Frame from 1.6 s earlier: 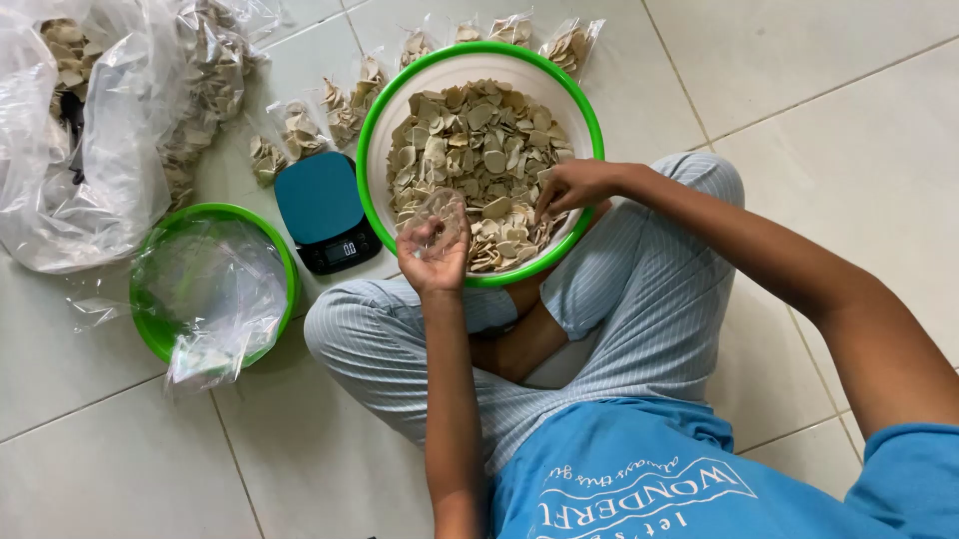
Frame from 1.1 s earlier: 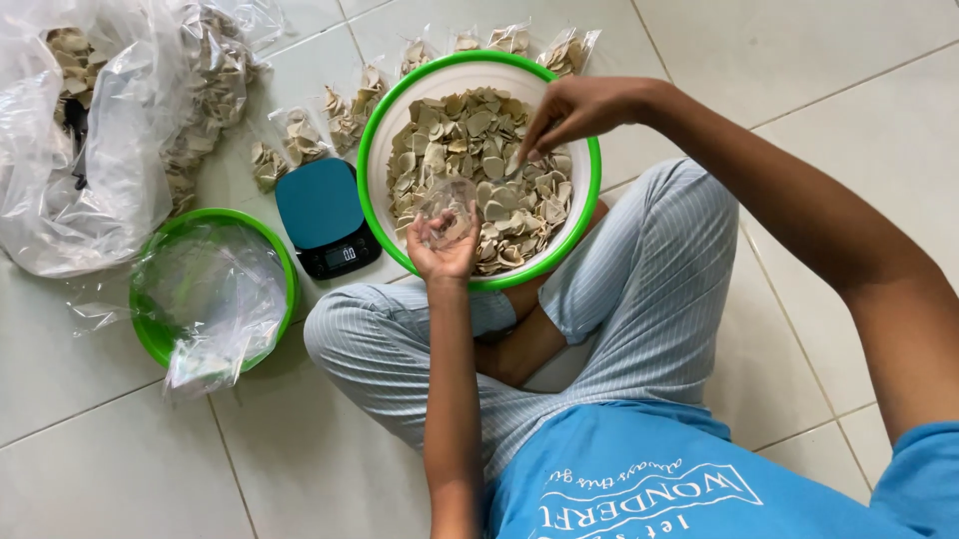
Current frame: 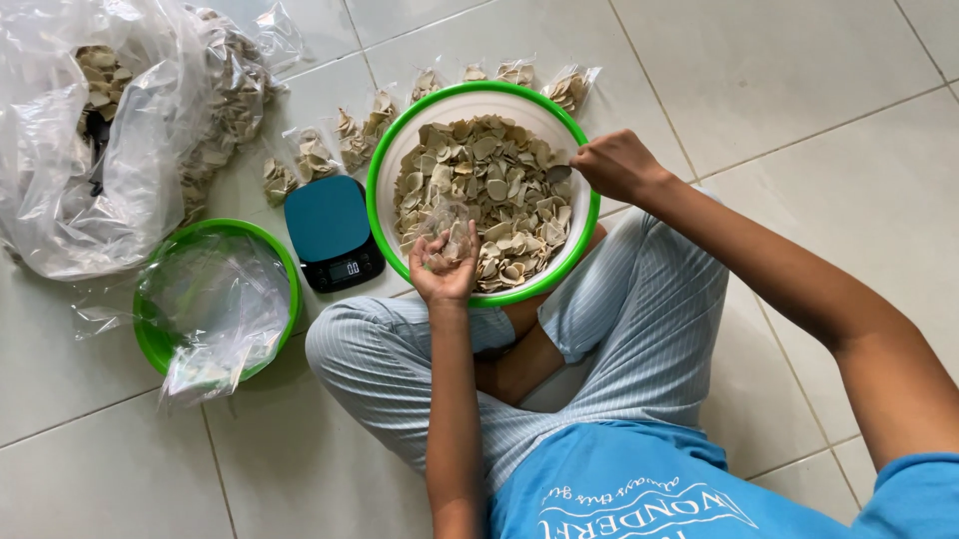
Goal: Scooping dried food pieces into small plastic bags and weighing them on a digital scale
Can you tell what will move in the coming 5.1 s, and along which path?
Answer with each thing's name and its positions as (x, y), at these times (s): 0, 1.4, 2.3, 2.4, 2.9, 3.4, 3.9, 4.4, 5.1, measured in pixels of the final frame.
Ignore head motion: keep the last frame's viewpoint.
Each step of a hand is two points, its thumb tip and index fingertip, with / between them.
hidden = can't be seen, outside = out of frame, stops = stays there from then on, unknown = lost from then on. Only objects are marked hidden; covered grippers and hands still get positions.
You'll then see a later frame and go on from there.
small clear plastic bag: (445, 237) (448, 240) (443, 240) (445, 238) (451, 238) (445, 238) (436, 239) (427, 218) (431, 233)
metal spoon: (560, 162) (564, 219) (547, 239) (547, 235) (514, 186) (475, 167) (521, 226) stops
left hand: (422, 236)/(436, 251) (422, 239)/(434, 256) (419, 241)/(431, 255) (422, 240)/(431, 255) (427, 237)/(435, 249) (422, 239)/(437, 247) (412, 246)/(432, 232) (391, 235)/(422, 210) (409, 239)/(427, 226)
right hand: (597, 167)/(595, 175) (578, 208)/(576, 213) (557, 231)/(549, 230) (554, 229)/(548, 228) (519, 187)/(513, 188) (511, 163)/(503, 161) (548, 222)/(540, 222) (545, 220)/(531, 222) (541, 224)/(532, 221)

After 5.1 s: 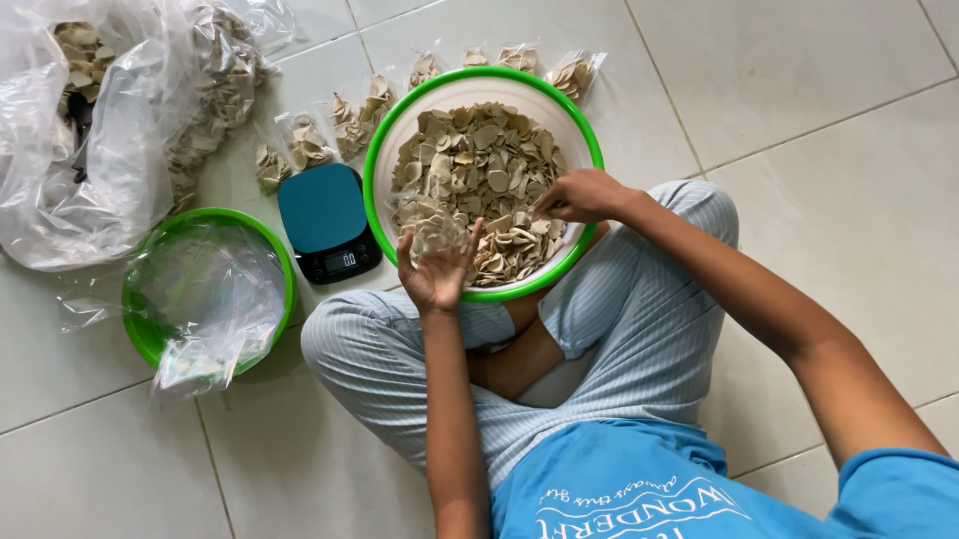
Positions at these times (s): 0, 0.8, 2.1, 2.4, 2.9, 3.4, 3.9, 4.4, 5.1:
small clear plastic bag: (432, 228) (434, 223) (450, 208) (445, 213) (444, 218) (436, 211) (442, 209) (442, 210) (455, 208)
metal spoon: (527, 219) (542, 225) (499, 164) (510, 193) (519, 198) (522, 217) (533, 224) (527, 232) (493, 143)
left hand: (409, 234)/(428, 221) (419, 236)/(439, 220) (441, 229)/(427, 199) (441, 235)/(423, 216) (419, 230)/(424, 211) (440, 231)/(424, 215) (451, 231)/(425, 214) (451, 232)/(428, 216) (469, 230)/(451, 221)
right hand: (544, 218)/(534, 215) (548, 215)/(538, 215) (534, 158)/(523, 157) (537, 185)/(528, 183) (543, 191)/(536, 191) (545, 213)/(535, 212) (543, 223)/(534, 219) (532, 228)/(522, 226) (503, 128)/(497, 130)

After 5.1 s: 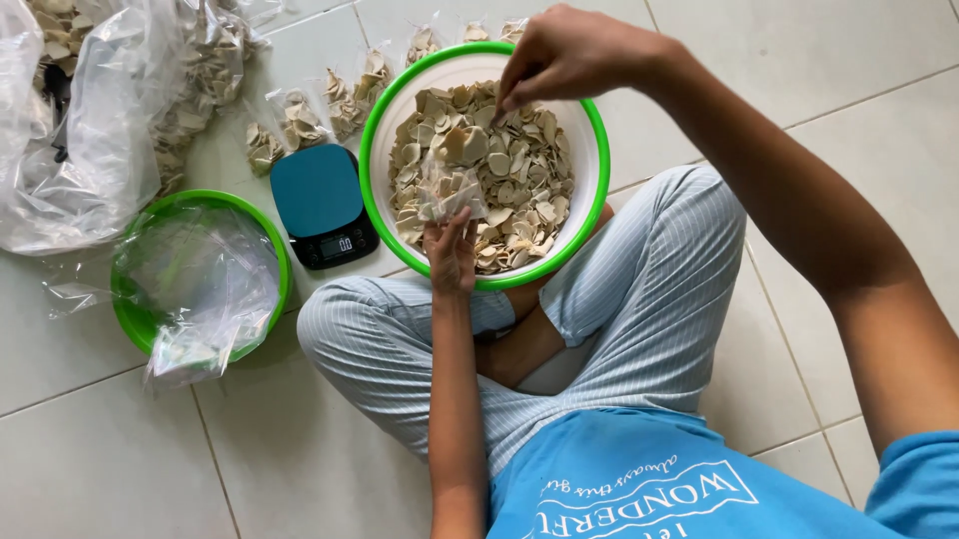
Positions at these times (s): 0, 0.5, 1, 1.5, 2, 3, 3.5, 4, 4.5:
small clear plastic bag: (453, 190) (446, 192) (485, 200) (484, 190) (452, 197) (437, 205) (444, 205) (442, 209) (457, 190)
metal spoon: (494, 123) (480, 80) (528, 124) (527, 114) (518, 123) (532, 191) (529, 191) (524, 165) (483, 127)
left hand: (467, 213)/(448, 204) (454, 218)/(442, 202) (510, 223)/(466, 185) (497, 206)/(476, 185) (442, 199)/(440, 180) (466, 218)/(422, 181) (470, 219)/(426, 181) (467, 222)/(419, 179) (479, 217)/(443, 176)
right hand: (505, 106)/(499, 108) (520, 86)/(527, 85) (510, 194)/(523, 181) (508, 192)/(535, 177) (547, 147)/(559, 178) (539, 196)/(549, 199) (534, 198)/(535, 203) (532, 153)/(539, 161) (514, 101)/(521, 122)

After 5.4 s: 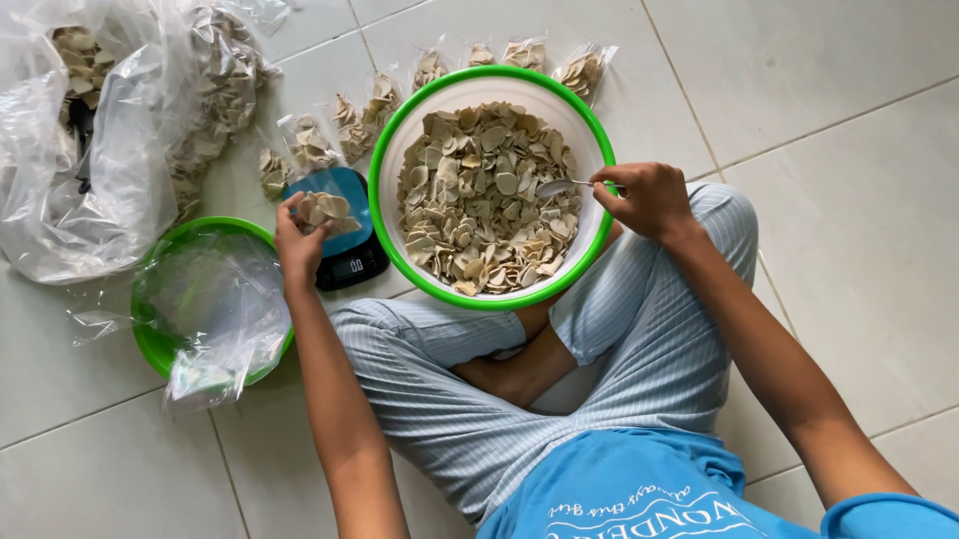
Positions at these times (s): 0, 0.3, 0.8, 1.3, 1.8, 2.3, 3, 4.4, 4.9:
small clear plastic bag: (327, 210) (329, 211) (330, 207) (330, 207) (329, 204) (324, 193) (301, 189) (444, 212) (461, 210)
metal spoon: (569, 184) (570, 187) (568, 183) (567, 184) (566, 187) (566, 185) (564, 173) (530, 153) (473, 171)
left hand: (331, 222)/(299, 195) (329, 223)/(306, 202) (288, 221)/(270, 194) (293, 216)/(276, 193) (352, 202)/(291, 209) (344, 214)/(309, 211) (333, 195)/(270, 208) (466, 228)/(422, 214) (483, 219)/(440, 201)
right hand: (596, 186)/(595, 185) (594, 187)/(596, 187) (597, 183)/(597, 183) (597, 184)/(596, 183) (593, 187)/(595, 188) (592, 186)/(595, 186) (592, 173)/(588, 169) (552, 137)/(552, 147) (495, 139)/(518, 165)

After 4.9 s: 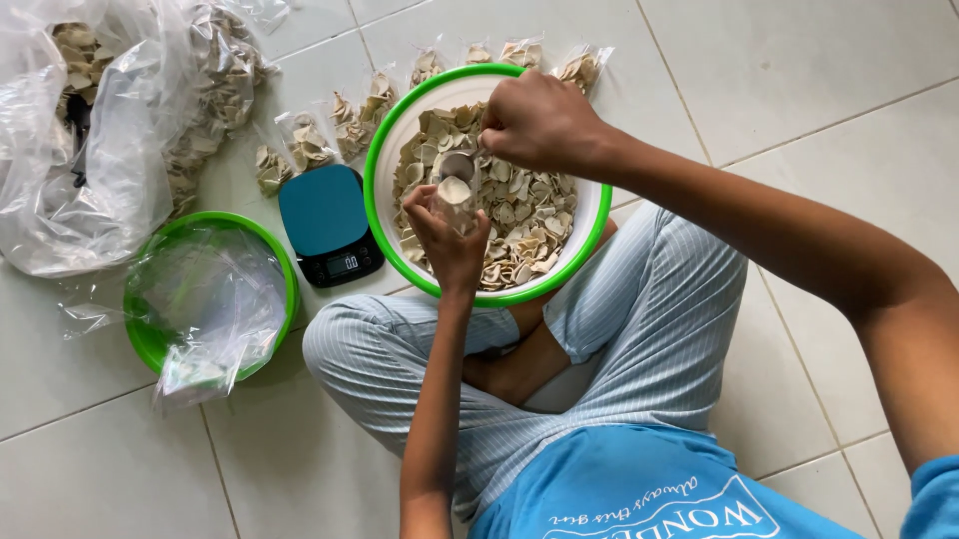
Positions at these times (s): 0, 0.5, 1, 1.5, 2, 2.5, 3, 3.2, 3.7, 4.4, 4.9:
small clear plastic bag: (454, 202) (447, 201) (457, 200) (458, 200) (462, 202) (426, 200) (316, 189) (275, 195) (320, 188) (323, 202) (323, 202)
metal spoon: (466, 162) (463, 185) (460, 165) (461, 161) (465, 158) (490, 130) (560, 176) (567, 198) (568, 187) (565, 191) (563, 195)
left hand: (476, 212)/(433, 193) (484, 212)/(426, 189) (486, 219)/(433, 192) (490, 221)/(435, 193) (496, 224)/(439, 192) (452, 204)/(393, 190) (345, 198)/(283, 194) (300, 213)/(249, 203) (344, 211)/(302, 196) (307, 204)/(275, 200) (291, 207)/(264, 200)
right hand: (488, 131)/(510, 156) (489, 183)/(510, 183) (494, 168)/(501, 171) (500, 164)/(497, 168) (507, 167)/(499, 166) (541, 142)/(535, 141) (596, 182)/(590, 178) (590, 175)/(583, 171) (580, 180)/(575, 179) (581, 184)/(576, 183) (579, 190)/(574, 187)

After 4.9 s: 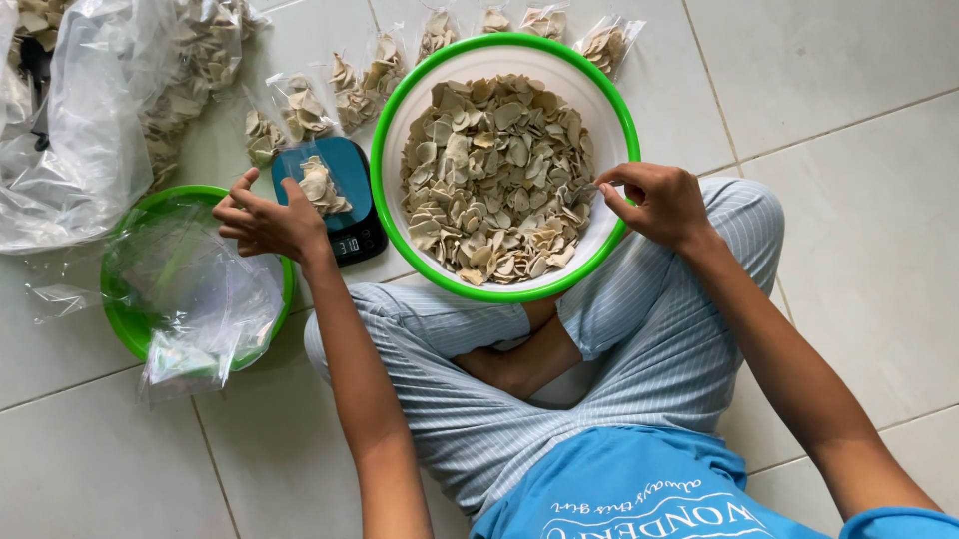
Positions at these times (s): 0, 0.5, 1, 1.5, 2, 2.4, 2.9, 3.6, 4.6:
small clear plastic bag: (319, 183) (316, 177) (311, 169) (334, 170) (487, 236) (497, 246) (505, 252) (505, 254) (519, 260)
metal spoon: (586, 190) (591, 191) (590, 190) (594, 182) (559, 210) (573, 237) (579, 241) (587, 237) (595, 293)
left hand: (285, 188)/(256, 180) (320, 172)/(259, 168) (330, 189)/(293, 189) (370, 170)/(313, 170) (508, 239)/(467, 215) (512, 243)/(478, 225) (520, 247)/(486, 229) (517, 249)/(487, 230) (529, 242)/(497, 246)
right hand: (604, 186)/(598, 183) (600, 196)/(593, 186) (595, 193)/(589, 183) (625, 169)/(620, 189) (601, 223)/(587, 229) (617, 246)/(599, 251) (618, 247)/(598, 255) (668, 207)/(633, 237) (655, 394)/(628, 346)

